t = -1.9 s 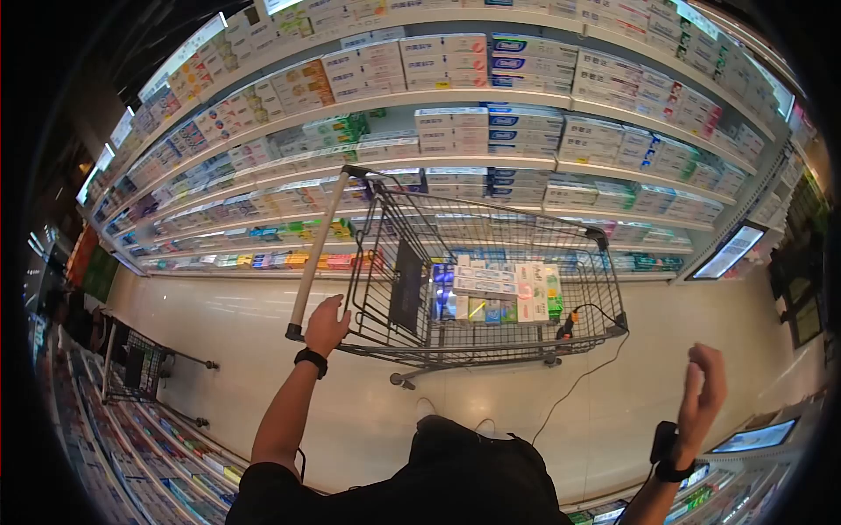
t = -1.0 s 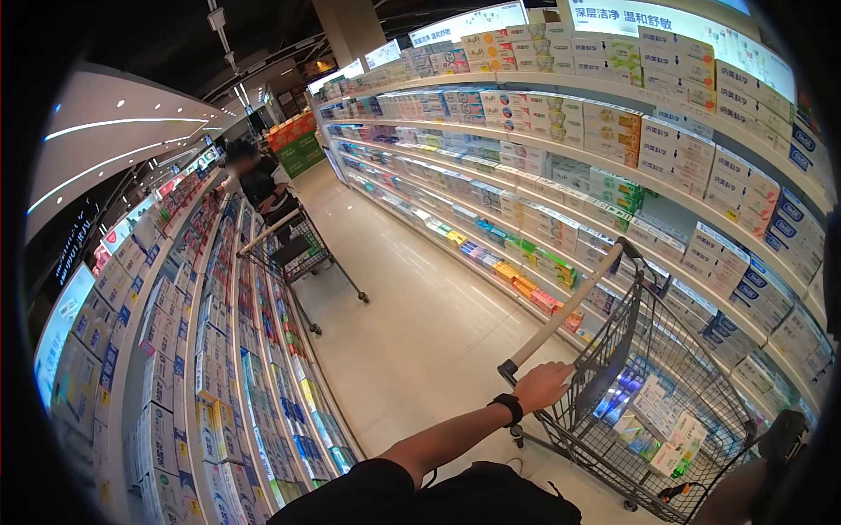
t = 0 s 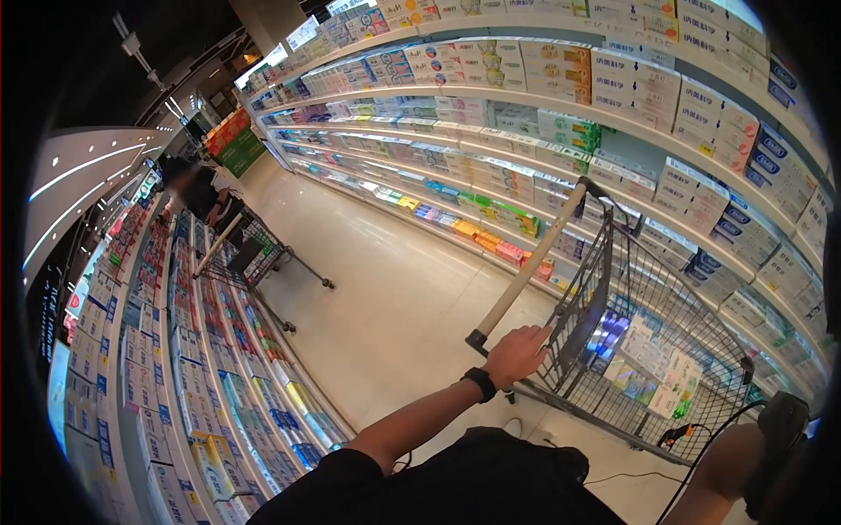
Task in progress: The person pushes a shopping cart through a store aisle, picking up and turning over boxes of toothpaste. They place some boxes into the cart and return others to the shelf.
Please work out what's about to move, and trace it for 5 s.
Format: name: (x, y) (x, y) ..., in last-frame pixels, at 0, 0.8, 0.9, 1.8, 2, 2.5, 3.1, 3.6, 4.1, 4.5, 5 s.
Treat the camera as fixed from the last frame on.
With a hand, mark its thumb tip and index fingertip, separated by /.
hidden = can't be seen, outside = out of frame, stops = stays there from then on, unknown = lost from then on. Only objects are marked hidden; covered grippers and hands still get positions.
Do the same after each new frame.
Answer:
wire shopping cart: (628, 339) (628, 339) (628, 339) (627, 357) (622, 356) (617, 348) (619, 351) (615, 346) (609, 337) (585, 319) (583, 310)
left hand: (543, 361)/(546, 338) (543, 351)/(548, 328) (544, 351)/(547, 328) (546, 322)/(553, 289) (525, 261)/(520, 230) (564, 246)/(536, 232) (542, 251)/(523, 248) (523, 254)/(508, 249) (509, 247)/(494, 242) (472, 216)/(459, 212) (471, 207)/(458, 200)
right hand: (713, 516)/(758, 447) outside/(731, 484) outside/(740, 501) (666, 435)/(671, 429) (676, 434)/(679, 429) (678, 433)/(678, 430) (673, 435)/(674, 432) (666, 429)/(666, 428) (662, 418)/(663, 417) (638, 384)/(638, 385) (642, 370)/(643, 371)

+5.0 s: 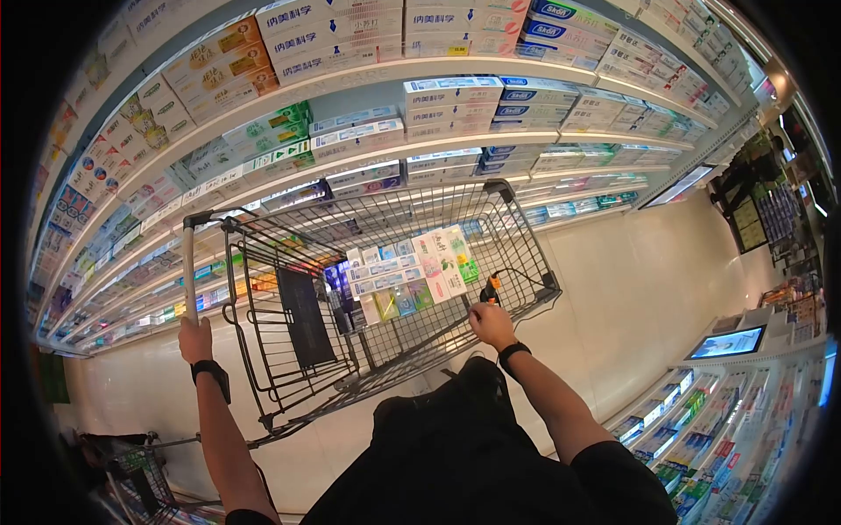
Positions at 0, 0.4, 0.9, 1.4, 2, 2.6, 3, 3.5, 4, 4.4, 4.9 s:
wire shopping cart: (374, 289) (375, 295) (378, 290) (376, 299) (376, 300) (379, 295) (365, 273) stops
white toothpaste box with blue lettering: (388, 282) (388, 282) (388, 282) (388, 282) (384, 277) (397, 273) (412, 261) (381, 303) (328, 139) (348, 125) (346, 129)
white toothpaste box with blue lettering: (382, 268) (382, 268) (382, 268) (382, 268) (379, 265) (387, 264) (379, 277) (348, 313) (338, 330) (347, 328) (356, 324)
left hand: (203, 319)/(190, 322) (206, 319)/(192, 325) (208, 322)/(197, 331) (205, 328)/(192, 334) (208, 326)/(194, 332) (210, 322)/(186, 321) (338, 306)/(308, 268) (357, 338)/(352, 313) (327, 337)/(323, 322) (338, 327)/(333, 314) (348, 322)/(341, 310)
right hand: (473, 316)/(474, 314) (476, 308)/(476, 305) (475, 299)/(476, 298) (454, 294)/(447, 267) (393, 273)/(373, 248) (397, 263)/(390, 248) (428, 286)/(390, 270) (378, 329)/(371, 318) (346, 148)/(346, 128) (360, 128)/(357, 110) (361, 136)/(346, 110)

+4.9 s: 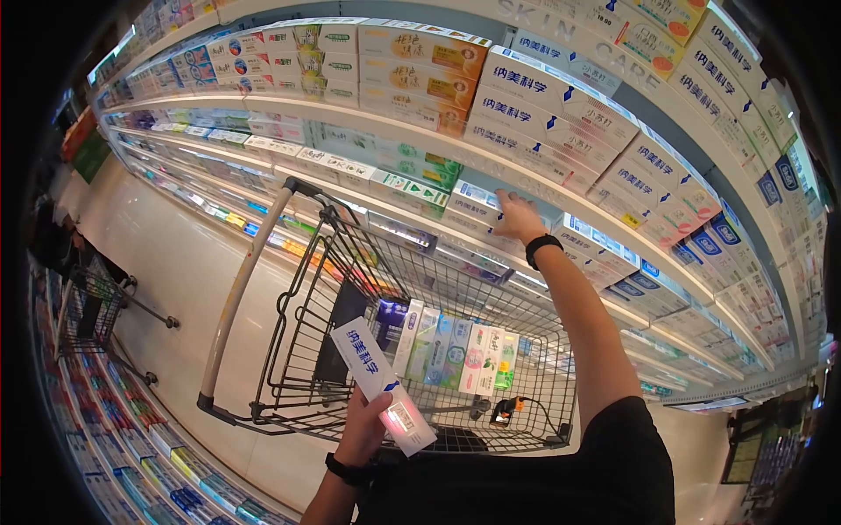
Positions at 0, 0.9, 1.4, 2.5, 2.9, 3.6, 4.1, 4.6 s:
white toothpaste box with blue lettering: (384, 386) (387, 384) (417, 309) (498, 202) stops
left hand: (389, 397)/(387, 377) (394, 394)/(393, 379) (438, 318)/(440, 292) (456, 211)/(434, 185) (457, 207)/(439, 186) (458, 197)/(454, 193) stops
right hand: (498, 230)/(501, 196) (492, 231)/(496, 188) (457, 319)/(448, 275) (507, 219)/(512, 196) (512, 212)/(519, 202) (517, 223)/(523, 199) (526, 229)/(525, 200) (533, 222)/(523, 199)

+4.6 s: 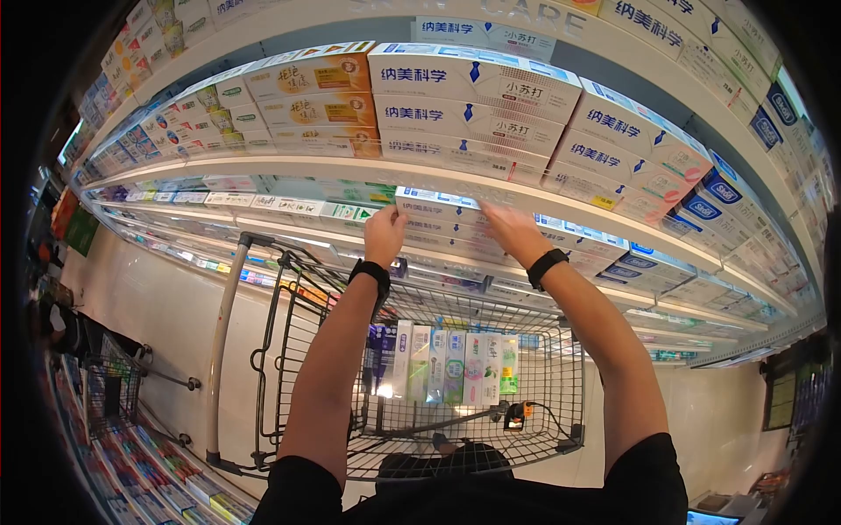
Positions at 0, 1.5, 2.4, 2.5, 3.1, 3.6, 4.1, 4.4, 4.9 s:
left hand: (405, 216)/(401, 213) (114, 485)/(92, 436) unknown
right hand: (493, 224)/(477, 201) outside/(678, 518) unknown

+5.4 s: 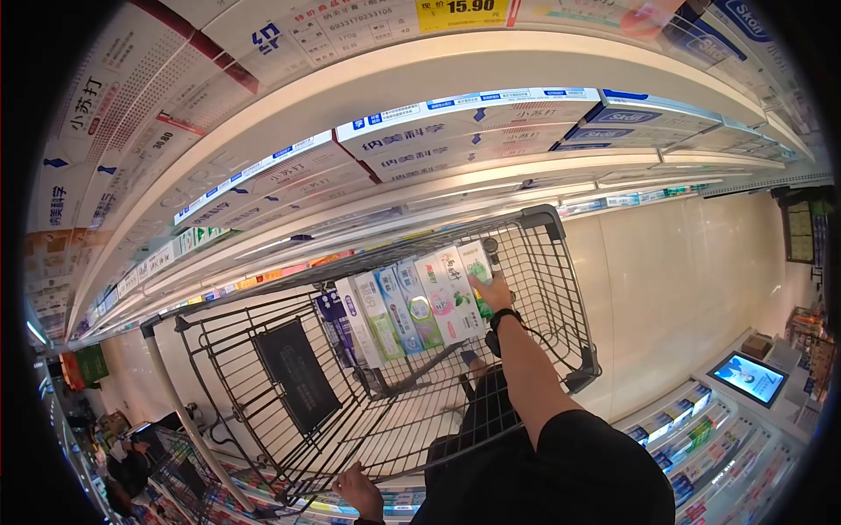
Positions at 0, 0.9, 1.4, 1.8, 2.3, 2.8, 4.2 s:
green and white toothpaste box: (478, 278) (479, 282) (484, 284) (465, 293) outside outside outside
green and white toothpaste box: hidden hidden hidden (447, 292) outside outside outside
left hand: (362, 474)/(360, 465) (361, 475)/(360, 466) (360, 475)/(360, 466) (363, 473)/(353, 465) outside/(285, 521) outside outside
right hand: (468, 279)/(492, 274) (490, 251)/(492, 270) (472, 285)/(495, 263) (453, 306)/(466, 259) outside outside outside

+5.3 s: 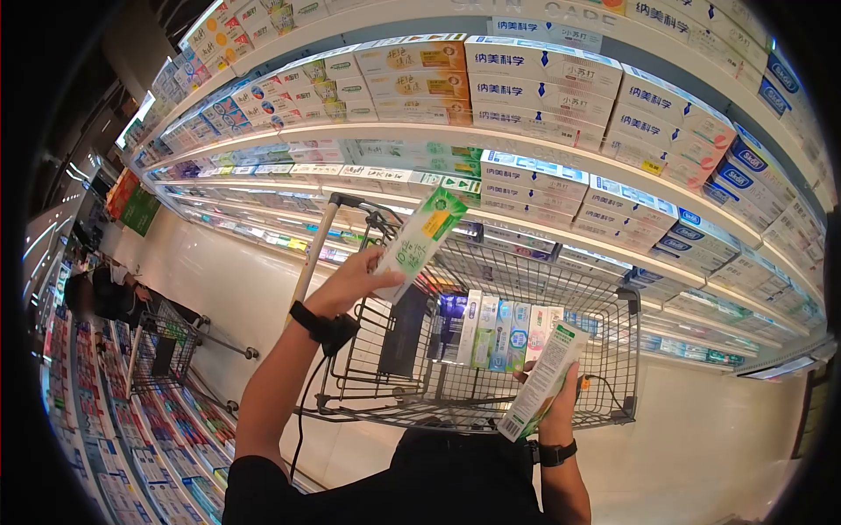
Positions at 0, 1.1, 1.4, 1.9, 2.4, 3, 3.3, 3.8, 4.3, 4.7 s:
green and white toothpaste box: (544, 381) (525, 357) stops
green and white toothpaste box: (419, 244) (433, 172) (434, 168) stops
left hand: (402, 275)/(399, 263) (412, 184)/(412, 163) (408, 182)/(408, 160) (416, 186)/(416, 160) (417, 182)/(419, 160) (415, 181)/(420, 159) (415, 181)/(420, 158) (416, 181)/(421, 158) (397, 163)/(389, 145) (399, 170)/(394, 155)
right hand: (582, 362)/(543, 352) (556, 338)/(527, 336) (555, 335)/(526, 333) (553, 334)/(525, 333) (549, 336)/(521, 335) (546, 333)/(520, 334) (546, 334)/(518, 334) (546, 335)/(521, 335) (550, 336)/(524, 336) (552, 336)/(529, 332)

